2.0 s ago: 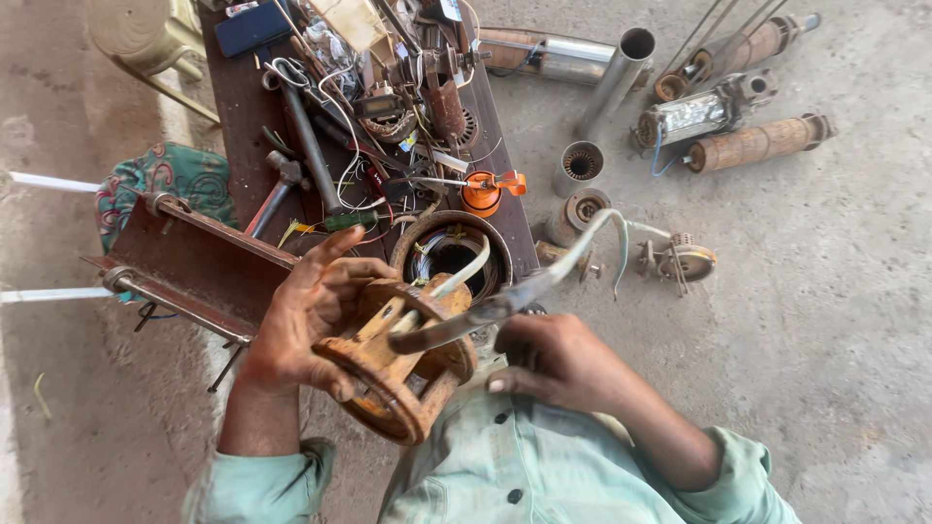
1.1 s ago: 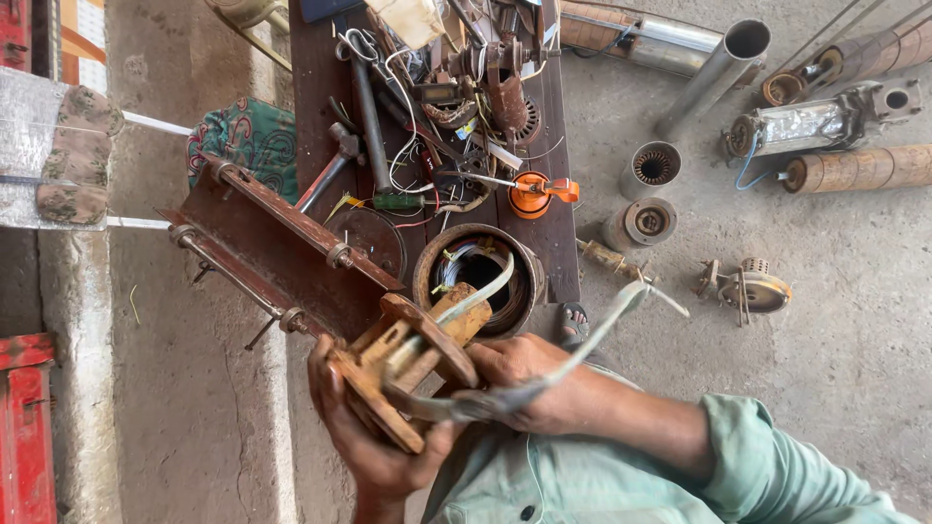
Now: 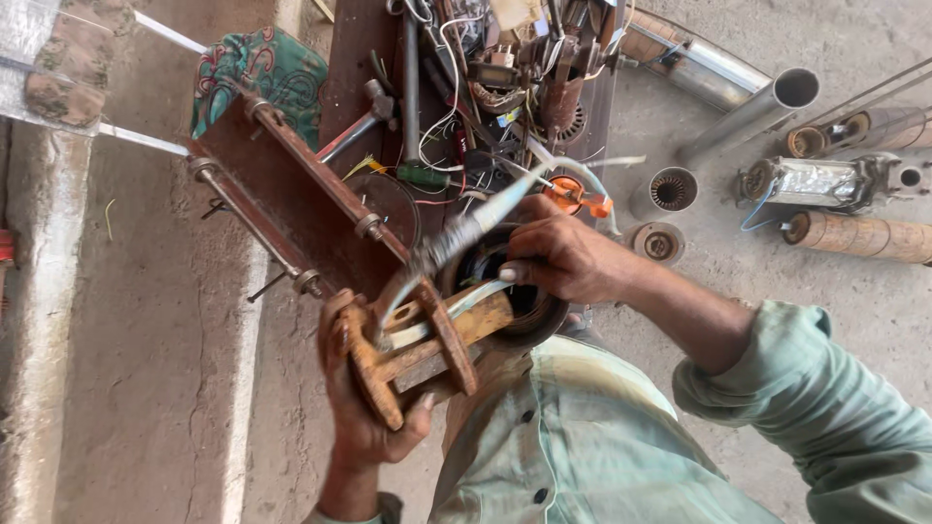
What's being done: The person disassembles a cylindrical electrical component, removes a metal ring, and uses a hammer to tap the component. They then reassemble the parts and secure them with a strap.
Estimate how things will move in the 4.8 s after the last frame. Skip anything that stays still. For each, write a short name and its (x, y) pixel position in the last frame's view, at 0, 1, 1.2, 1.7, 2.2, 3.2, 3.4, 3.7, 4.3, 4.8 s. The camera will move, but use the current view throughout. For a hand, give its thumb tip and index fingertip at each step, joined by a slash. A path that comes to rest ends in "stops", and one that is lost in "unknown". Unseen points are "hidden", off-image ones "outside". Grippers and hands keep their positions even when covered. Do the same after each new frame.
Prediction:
rusty flanged end housing: (408, 349) (408, 340) (402, 339) (401, 347) (409, 349) (426, 347) (439, 351) (447, 353) (489, 325) (437, 333)
taped flat pale blue cable: (444, 245) (375, 188) (387, 195) (385, 189) (559, 200) (460, 216) (460, 204) (546, 197) (587, 139) (398, 126)
left hand: (425, 393)/(342, 318) (420, 390)/(329, 312) (424, 387)/(325, 318) (431, 385)/(323, 321) (442, 389)/(365, 344) (473, 415)/(414, 315) (479, 415)/(423, 323) (482, 410)/(427, 320) (477, 396)/(500, 261) (466, 397)/(414, 253)
right hand: (505, 280)/(500, 267) (541, 279)/(552, 253) (541, 282)/(534, 245) (509, 286)/(492, 253) (519, 286)/(524, 277) (476, 294)/(441, 273) (470, 288)/(432, 246) (525, 283)/(483, 251) (609, 250)/(518, 291) (374, 253)/(369, 225)

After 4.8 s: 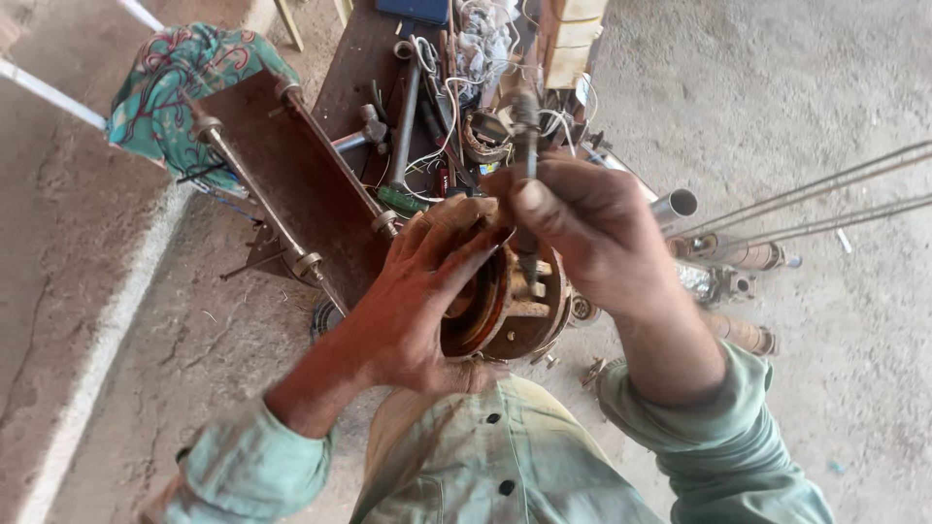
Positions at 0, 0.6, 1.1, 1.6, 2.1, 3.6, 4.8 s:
rusty flanged end housing: (498, 298) (558, 286) (530, 282) (503, 279) (533, 280) (516, 311) (547, 298)
taped flat pale blue cable: (526, 116) (496, 121) (533, 175) (471, 140) (482, 142) (624, 148) (754, 181)
left hand: (503, 366)/(503, 221) (540, 245)/(539, 222) (529, 259)/(526, 246) (456, 232)/(463, 233) (473, 230)/(489, 241) (524, 300)/(518, 205) (535, 376)/(567, 235)
right hand: (519, 197)/(487, 185) (567, 309)/(571, 287) (533, 312)/(525, 285) (552, 307)/(554, 283) (528, 304)/(521, 283) (547, 257)/(503, 274) (736, 216)/(678, 248)

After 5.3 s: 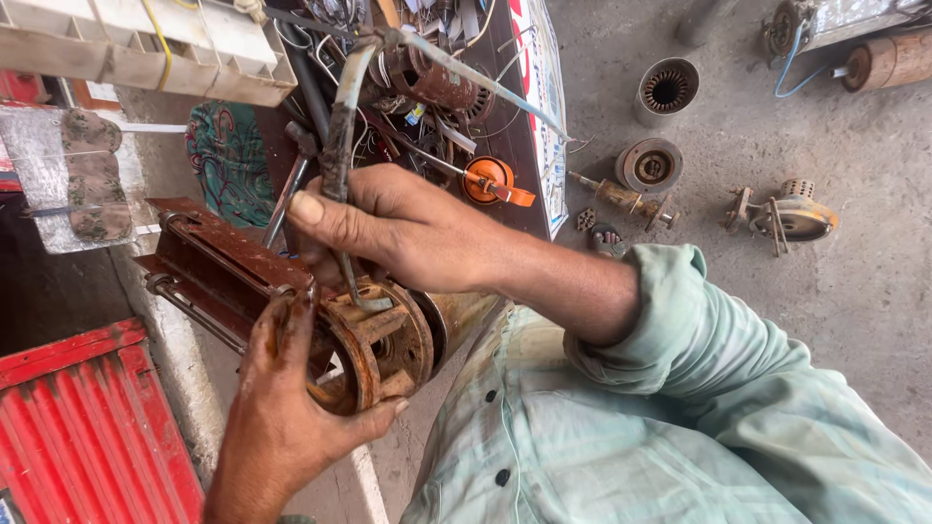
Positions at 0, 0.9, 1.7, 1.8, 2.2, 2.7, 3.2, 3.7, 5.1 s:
rusty flanged end housing: (367, 346) (384, 338) (341, 400) (348, 392) (351, 391) (320, 375) (350, 349) (338, 353) (360, 334)
cylindrical motor body: (459, 316) (459, 316) hidden hidden hidden (461, 280) (483, 255) (471, 258) (495, 263)
taped flat pale blue cable: (344, 116) (425, 103) (489, 162) stops
left hand: (406, 404)/(296, 270) (418, 391)/(332, 276) (401, 406)/(290, 327) (400, 399)/(286, 318) (411, 408)/(312, 326) (246, 407)/(262, 300) (335, 329)/(319, 280) (329, 369)/(308, 340) (247, 214)/(230, 190)
right hand: (309, 208)/(322, 267) (392, 203)/(386, 245) (280, 394)/(267, 306) (288, 383)/(283, 291) (299, 389)/(289, 291) (319, 390)/(275, 317) (389, 369)/(297, 314) (367, 383)/(287, 316) (352, 327)/(358, 259)

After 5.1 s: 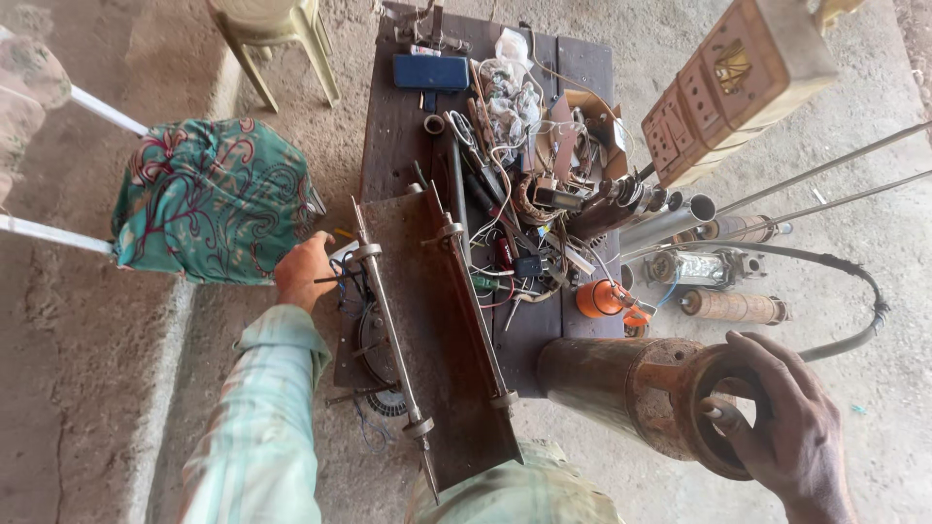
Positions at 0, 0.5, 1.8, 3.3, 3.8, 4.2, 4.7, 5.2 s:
rusty flanged end housing: (711, 408) (737, 414) (719, 405) (723, 409) (727, 408) (712, 397) (715, 406) (728, 405)
cylindrical motor body: (597, 381) (637, 389) hidden hidden hidden hidden hidden (656, 413)
ball-peen hammer with steel handle: hidden (187, 211) (902, 409) (902, 394) (870, 386) (815, 361) (768, 376) outside
left hand: (345, 262)/(332, 230) (234, 321)/(206, 306) (735, 473)/(665, 356) (734, 479)/(677, 368) (735, 477)/(674, 362) (712, 454)/(668, 356) (718, 457)/(673, 356) (698, 471)/(672, 346)
right hand: (706, 399)/(741, 336) (780, 406)/(778, 353) (895, 439)/(917, 399) (915, 415)/(930, 379) (878, 406)/(892, 394) (826, 379)/(842, 367) (808, 385)/(817, 370) (918, 486)/(926, 456)

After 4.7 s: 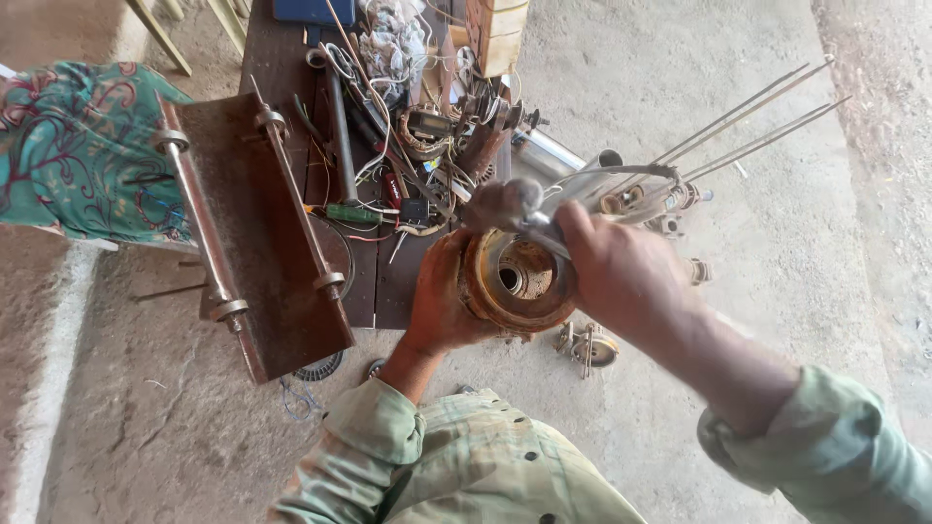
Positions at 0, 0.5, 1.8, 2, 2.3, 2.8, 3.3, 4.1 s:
cylindrical motor body: hidden (465, 287) (460, 318) (460, 323) (472, 328) (471, 328) (473, 325) (550, 309)
ball-peen hammer with steel handle: (546, 230) (624, 232) (580, 325) (715, 309) (642, 306) (640, 328) (642, 320) (574, 477)
left hand: (528, 328)/(477, 228) (501, 338)/(480, 222) (487, 326)/(477, 221) (491, 331)/(478, 223) (497, 328)/(480, 222) (497, 325)/(480, 228) (494, 329)/(479, 228) (528, 316)/(513, 209)
right hand: (578, 234)/(586, 219) (603, 269)/(613, 243) (608, 334)/(598, 310) (672, 326)/(691, 306) (674, 308)/(670, 301) (670, 308)/(665, 312) (685, 322)/(682, 316) (563, 484)/(574, 482)

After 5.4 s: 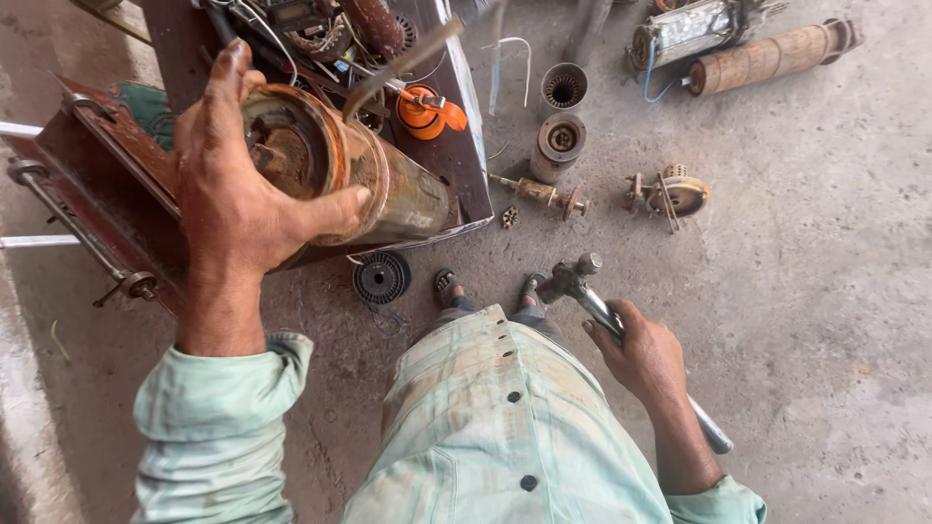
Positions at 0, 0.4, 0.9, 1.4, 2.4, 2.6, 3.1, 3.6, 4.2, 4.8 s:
rusty flanged end housing: (306, 153) (315, 141) (333, 130) (342, 139) (338, 143) (332, 133) (352, 147) (355, 152) (342, 140) (351, 137)
cylindrical motor body: (405, 196) (382, 207) (314, 218) (305, 219) (308, 217) (306, 218) (275, 206) stops
ball-peen hammer with steel handle: (601, 313) (592, 314) (442, 252) (359, 282) (475, 214) (456, 214) (394, 58) (387, 84) (384, 40) outside
left hand: (356, 191)/(231, 56) (342, 174)/(262, 67) (268, 102)/(298, 81) (288, 107)/(318, 75) (283, 110)/(320, 68) (266, 100)/(318, 70) (364, 219)/(300, 108) (356, 220)/(305, 111) (353, 220)/(299, 111) (361, 215)/(302, 108)
right hand: (587, 329)/(608, 313) (580, 332)/(599, 311) (418, 261)/(423, 241) (328, 146)/(347, 119) (456, 189)/(457, 206) (458, 193)/(465, 207) (392, 47)/(410, 36) (401, 62)/(397, 58) (392, 28)/(392, 21) outside

